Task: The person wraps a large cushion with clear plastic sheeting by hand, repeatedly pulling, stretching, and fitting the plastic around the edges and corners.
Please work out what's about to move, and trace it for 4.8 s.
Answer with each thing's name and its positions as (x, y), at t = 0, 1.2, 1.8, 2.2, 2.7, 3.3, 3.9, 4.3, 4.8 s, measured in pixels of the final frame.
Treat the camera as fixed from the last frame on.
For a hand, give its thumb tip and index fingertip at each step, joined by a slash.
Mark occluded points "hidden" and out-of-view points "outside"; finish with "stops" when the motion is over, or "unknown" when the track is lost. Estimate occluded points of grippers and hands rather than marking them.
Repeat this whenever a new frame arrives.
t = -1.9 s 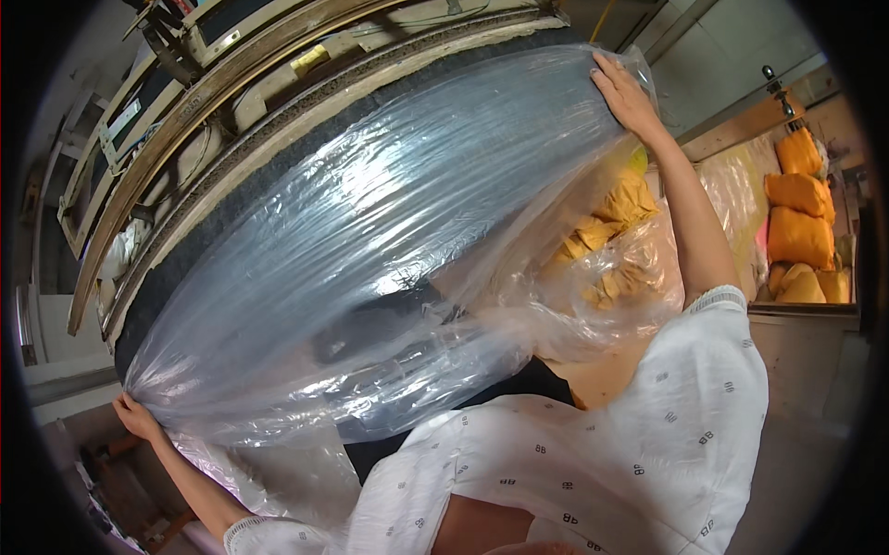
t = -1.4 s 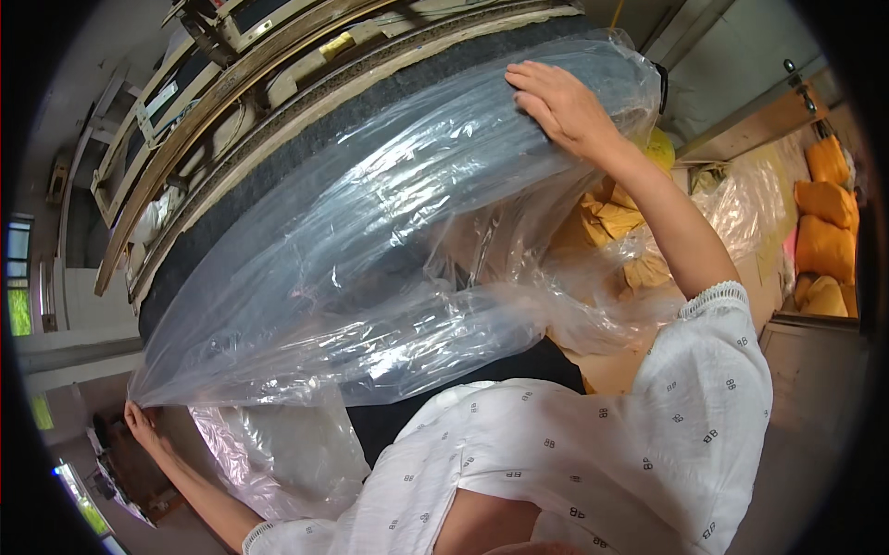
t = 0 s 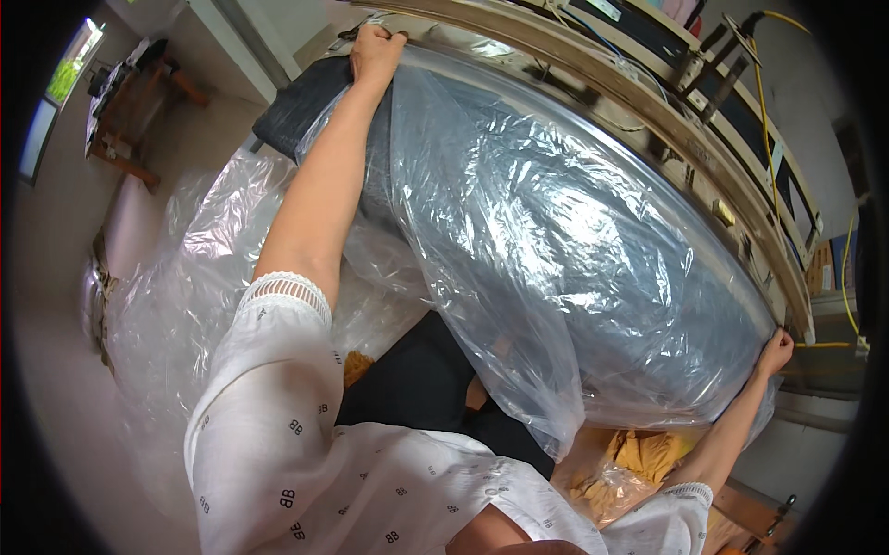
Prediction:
large clear plastic sheet: (549, 250) (609, 353) (612, 361) (605, 375) (575, 312) (581, 285) (581, 281) (569, 297) (537, 276)
left hand: (403, 38)/(391, 40) (489, 143)/(502, 120) (336, 115)/(336, 112) (246, 213)/(254, 203) (378, 69)/(376, 68) (443, 48)/(418, 56) (417, 56)/(406, 53) (516, 137)/(513, 118) (462, 319)/(463, 291)
right hand: (781, 328)/(782, 333) (714, 387)/(735, 372) (710, 391)/(731, 366) (737, 347)/(742, 345) (772, 319)/(774, 320) (770, 314)/(775, 323) (774, 319)/(764, 331) (777, 387)/(789, 380) (664, 319)/(677, 280)

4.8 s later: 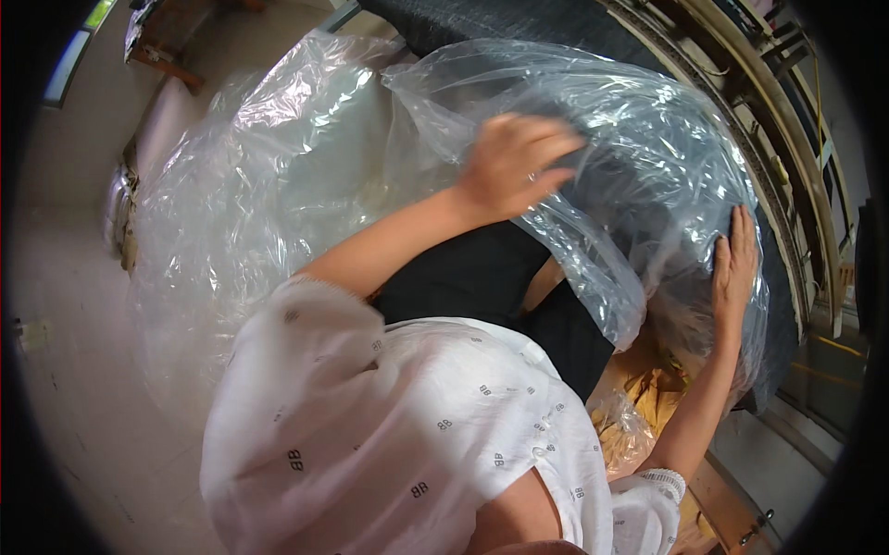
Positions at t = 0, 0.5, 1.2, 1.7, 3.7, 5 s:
large clear plastic sheet: (618, 173) (568, 167) (645, 217) (702, 288) (675, 295) (592, 179)
left hand: (562, 179)/(576, 144) (399, 172)/(402, 162) (555, 336)/(612, 318) (659, 309)/(708, 272) outside outside
right hand: (726, 239)/(739, 209) (668, 183)/(671, 164) (788, 299)/(786, 274) (665, 320)/(665, 308) (792, 393)/(801, 385) (449, 160)/(456, 137)

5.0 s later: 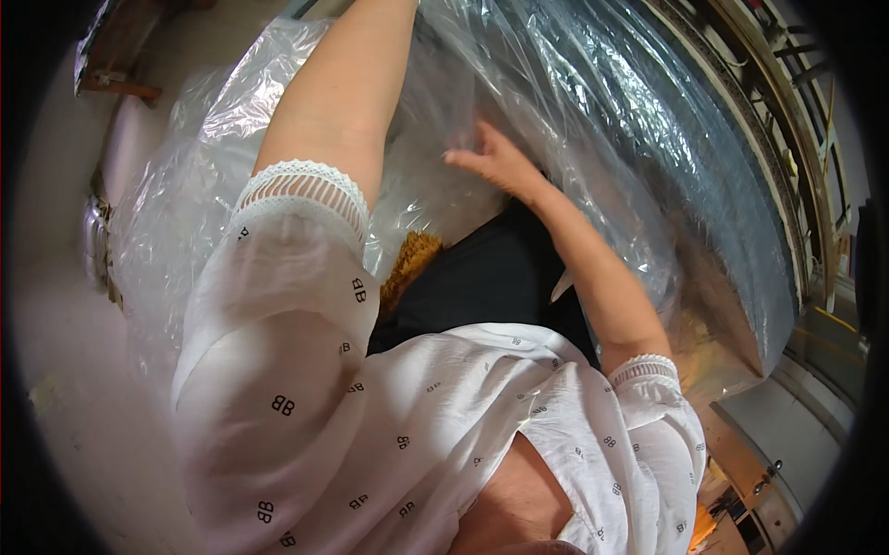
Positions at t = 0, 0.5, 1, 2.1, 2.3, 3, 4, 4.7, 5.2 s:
large clear plastic sheet: (611, 173) (638, 235) (653, 319) (650, 253) (620, 257) (640, 221) (642, 197) (673, 239) (692, 328)
left hand: outside outside outside outside outside outside outside outside (773, 302)/(766, 297)
right hand: (456, 163)/(457, 133) (743, 429)/(732, 434) (772, 488)/(776, 478) (780, 328)/(775, 325) (760, 332)/(757, 334) (819, 307)/(822, 304) (805, 291)/(801, 297) (791, 319)/(782, 329) (754, 377)/(753, 381)

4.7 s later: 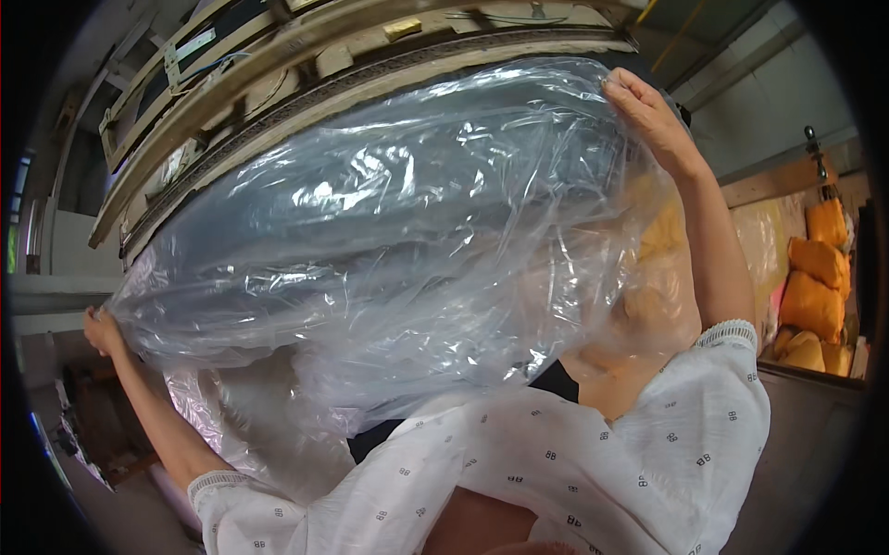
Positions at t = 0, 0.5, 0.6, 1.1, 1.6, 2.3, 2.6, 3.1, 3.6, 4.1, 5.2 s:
large clear plastic sheet: (417, 243) (482, 300) (486, 293) (530, 320) (482, 244) (350, 300) (348, 281) (308, 305) (305, 323) (446, 357) (430, 274)
left hand: (100, 299)/(93, 300) (532, 144)/(527, 148) (427, 137)/(425, 137) (130, 298)/(131, 297) (143, 353)/(150, 361) (136, 259)/(144, 260) (146, 245)/(153, 246) (146, 244)/(150, 248) (144, 245)/(149, 250) (139, 242)/(139, 241) (136, 303)/(136, 305)
right hand: (607, 90)/(618, 108) (642, 200)/(653, 198) (648, 248)/(652, 243) (749, 233)/(751, 233) (631, 101)/(636, 74) (517, 45)/(513, 35) (246, 278)/(240, 261) (245, 290)/(251, 257) (328, 348)/(346, 344) (742, 340)/(725, 319) (623, 116)/(630, 113)

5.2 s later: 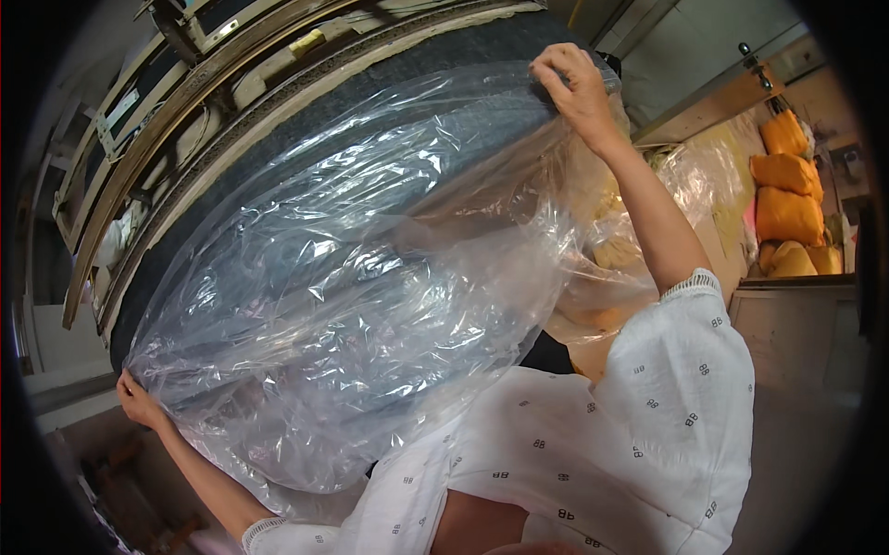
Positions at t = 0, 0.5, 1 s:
large clear plastic sheet: (382, 271) (384, 298) (344, 305)
left hand: (123, 373)/(124, 375) (114, 405)/(111, 402) (119, 457)/(115, 449)
right hand: (536, 68)/(543, 63) (546, 93)/(551, 93) outside

